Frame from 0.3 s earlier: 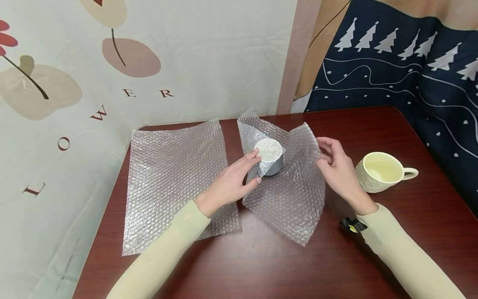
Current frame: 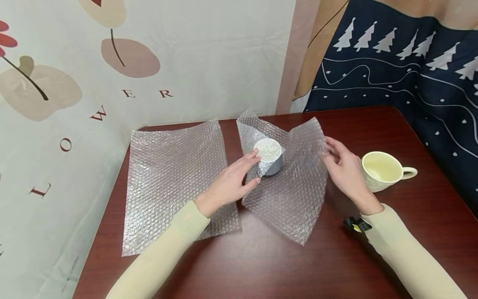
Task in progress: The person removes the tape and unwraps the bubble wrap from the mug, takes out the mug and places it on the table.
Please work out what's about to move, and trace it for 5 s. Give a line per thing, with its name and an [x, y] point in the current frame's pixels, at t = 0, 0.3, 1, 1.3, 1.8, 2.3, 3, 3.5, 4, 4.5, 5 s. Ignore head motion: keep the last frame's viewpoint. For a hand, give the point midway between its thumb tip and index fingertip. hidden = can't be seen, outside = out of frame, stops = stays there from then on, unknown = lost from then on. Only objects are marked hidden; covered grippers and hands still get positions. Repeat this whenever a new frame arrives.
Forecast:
right hand: [319, 145] [322, 143] [317, 161] [316, 168] [311, 168] [308, 177] [280, 154] [267, 154] stops

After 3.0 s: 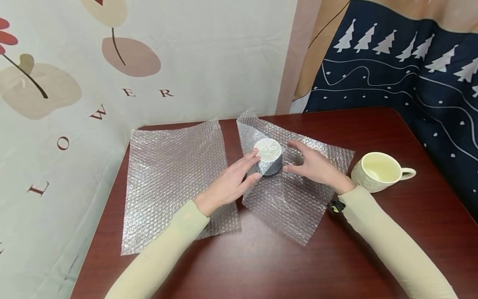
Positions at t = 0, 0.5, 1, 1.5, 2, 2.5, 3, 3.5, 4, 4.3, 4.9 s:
clear bubble wrap sheet: [285, 177] [284, 177] [283, 178] [281, 176] [278, 176] stops
gray mug with white interior: [267, 157] [267, 157] [268, 156] [267, 157] [267, 157] [267, 157] [268, 157] [267, 157] [267, 157] [268, 156] [293, 145]
left hand: [253, 165] [252, 165] [256, 170] [230, 159] [209, 163] [206, 168] [207, 174] [200, 161] [243, 190] stops
right hand: [280, 154] [267, 154] [266, 153] [265, 154] [265, 153] [265, 154] [265, 151] [261, 151] [259, 151] [260, 151] [288, 139]

